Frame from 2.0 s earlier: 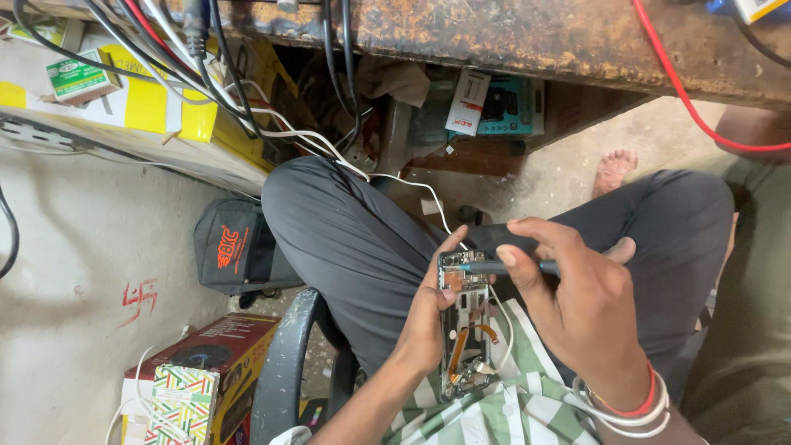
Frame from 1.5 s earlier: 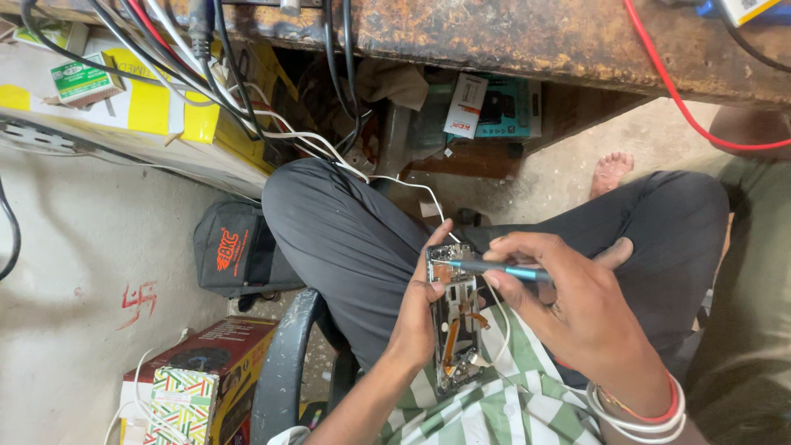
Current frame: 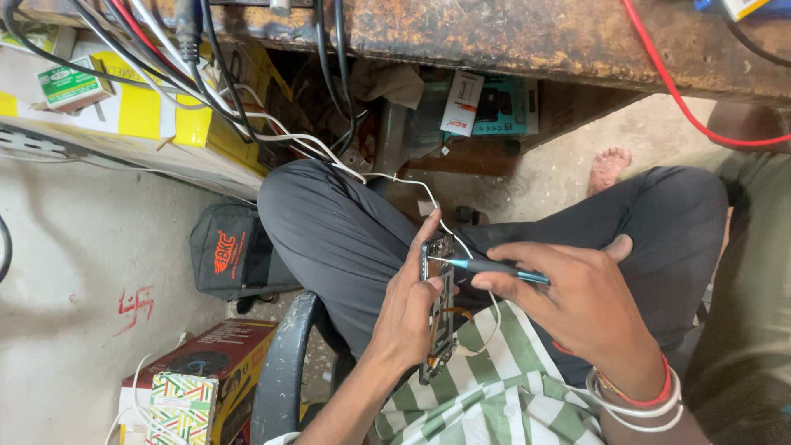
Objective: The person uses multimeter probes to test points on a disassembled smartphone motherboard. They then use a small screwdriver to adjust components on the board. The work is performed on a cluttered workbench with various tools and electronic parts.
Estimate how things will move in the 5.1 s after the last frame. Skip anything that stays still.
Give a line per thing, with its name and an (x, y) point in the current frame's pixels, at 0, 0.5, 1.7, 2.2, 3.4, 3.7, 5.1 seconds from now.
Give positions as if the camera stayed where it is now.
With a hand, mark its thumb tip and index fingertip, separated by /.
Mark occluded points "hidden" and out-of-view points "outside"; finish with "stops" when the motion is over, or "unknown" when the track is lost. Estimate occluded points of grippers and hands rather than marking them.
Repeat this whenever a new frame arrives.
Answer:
disassembled smartphone: (440, 308) (439, 309) (432, 258) (416, 285) (427, 283) (427, 283) (438, 277)
small black and teal screwdriver: (489, 268) (485, 265) (495, 232) (685, 87) (491, 257) (494, 257) (491, 251)
left hand: (434, 284)/(432, 207) (424, 271)/(438, 213) (449, 272)/(421, 207) (393, 245)/(389, 186) (395, 260)/(414, 199) (407, 263)/(420, 201) (426, 260)/(431, 202)
right hand: (485, 279)/(500, 251) (483, 275)/(492, 249) (473, 234)/(444, 229) (632, 93)/(574, 67) (489, 268)/(495, 243) (492, 272)/(499, 243) (493, 257)/(519, 250)

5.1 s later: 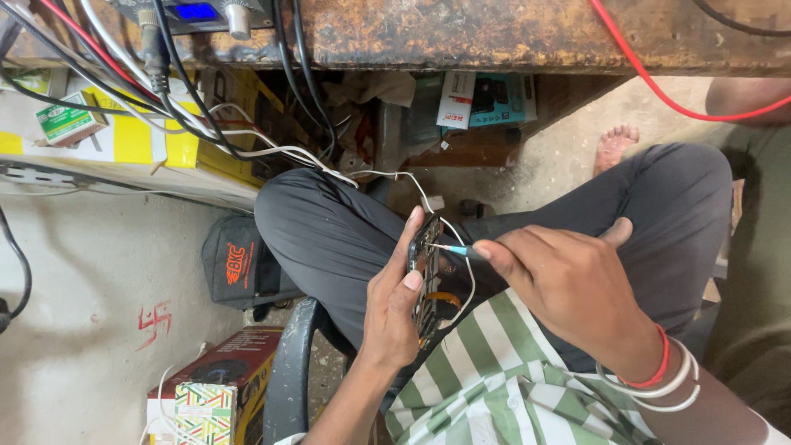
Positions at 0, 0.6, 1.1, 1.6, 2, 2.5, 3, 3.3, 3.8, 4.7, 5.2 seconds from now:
disassembled smartphone: (426, 284) (423, 286) (422, 293) (433, 302) (433, 282) (432, 262) (423, 285) (410, 291) stops
small black and teal screwdriver: (477, 253) (477, 251) (457, 242) (458, 248) (428, 299) outside outside (454, 270) (439, 279) stops
left hand: (410, 269)/(415, 211) (400, 263)/(409, 207) (390, 260)/(411, 205) (407, 267)/(429, 214) (420, 244)/(438, 201) (396, 246)/(416, 192) (381, 245)/(407, 194) (365, 256)/(397, 200) (372, 259)/(402, 203) stops
right hand: (479, 259)/(505, 249) (470, 265)/(482, 237) (466, 266)/(464, 231) (441, 255)/(461, 215) (423, 293)/(429, 265) outside outside (468, 278)/(464, 249) (452, 297)/(449, 268) (453, 299)/(452, 275) (456, 301)/(456, 277)

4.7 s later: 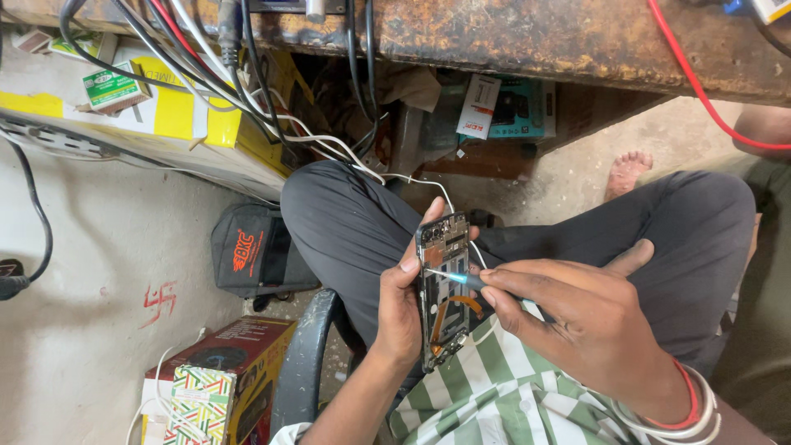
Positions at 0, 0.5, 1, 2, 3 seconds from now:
small black and teal screwdriver: (478, 283) (478, 284) (483, 286) (505, 288) (505, 280)
left hand: (412, 257)/(439, 203) (412, 257)/(439, 203) (417, 261)/(442, 206) (438, 261)/(452, 207) (437, 255)/(448, 202)
right hand: (493, 302)/(495, 277) (496, 304)/(500, 280) (493, 308)/(498, 284) (496, 303)/(522, 283) (488, 294)/(515, 269)

